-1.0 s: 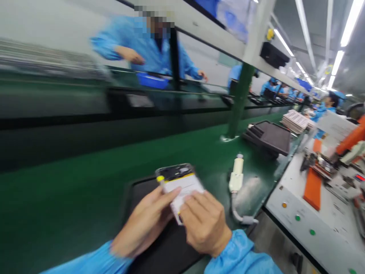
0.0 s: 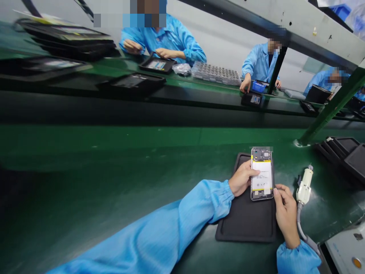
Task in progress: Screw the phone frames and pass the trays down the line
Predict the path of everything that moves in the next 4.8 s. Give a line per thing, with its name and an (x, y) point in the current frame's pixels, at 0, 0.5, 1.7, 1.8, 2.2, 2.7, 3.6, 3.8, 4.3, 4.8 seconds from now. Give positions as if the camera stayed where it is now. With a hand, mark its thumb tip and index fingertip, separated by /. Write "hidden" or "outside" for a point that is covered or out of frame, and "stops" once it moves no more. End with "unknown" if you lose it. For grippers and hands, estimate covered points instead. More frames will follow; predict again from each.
open-backed smartphone with white battery: (262, 174) (261, 175) (264, 178) (264, 178) (266, 177) (267, 174) (252, 174) (262, 172) (253, 183) (252, 183)
black rectangular tray: (248, 209) (248, 209) (248, 209) (248, 209) (248, 209) (248, 209) (244, 193) (245, 193) (245, 195) (244, 196)
left hand: (264, 174)/(263, 164) (262, 177)/(264, 165) (262, 173)/(267, 166) (260, 167)/(268, 166) (257, 159)/(272, 164) (255, 156)/(272, 160) (238, 153)/(242, 146) (237, 157)/(243, 147) (245, 163)/(245, 151) (256, 183)/(252, 164)
right hand: (276, 191)/(271, 194) (271, 194)/(269, 196) (268, 196)/(269, 203) (268, 197)/(269, 203) (271, 199)/(271, 200) (269, 195)/(276, 192) (250, 197)/(252, 184) (253, 195)/(254, 183) (263, 193)/(272, 181) (259, 198)/(265, 184)

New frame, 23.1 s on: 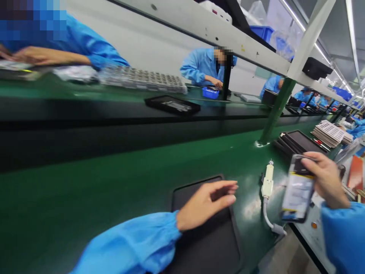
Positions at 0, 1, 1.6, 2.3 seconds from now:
open-backed smartphone with white battery: (298, 189) (226, 193) (224, 193) (220, 186)
left hand: (237, 197)/(239, 184) (229, 198)/(229, 187) (226, 198)/(227, 187) (217, 184)/(221, 178)
right hand: (305, 163)/(306, 157) (235, 166)/(242, 165) (239, 166)/(244, 163) (230, 173)/(229, 177)

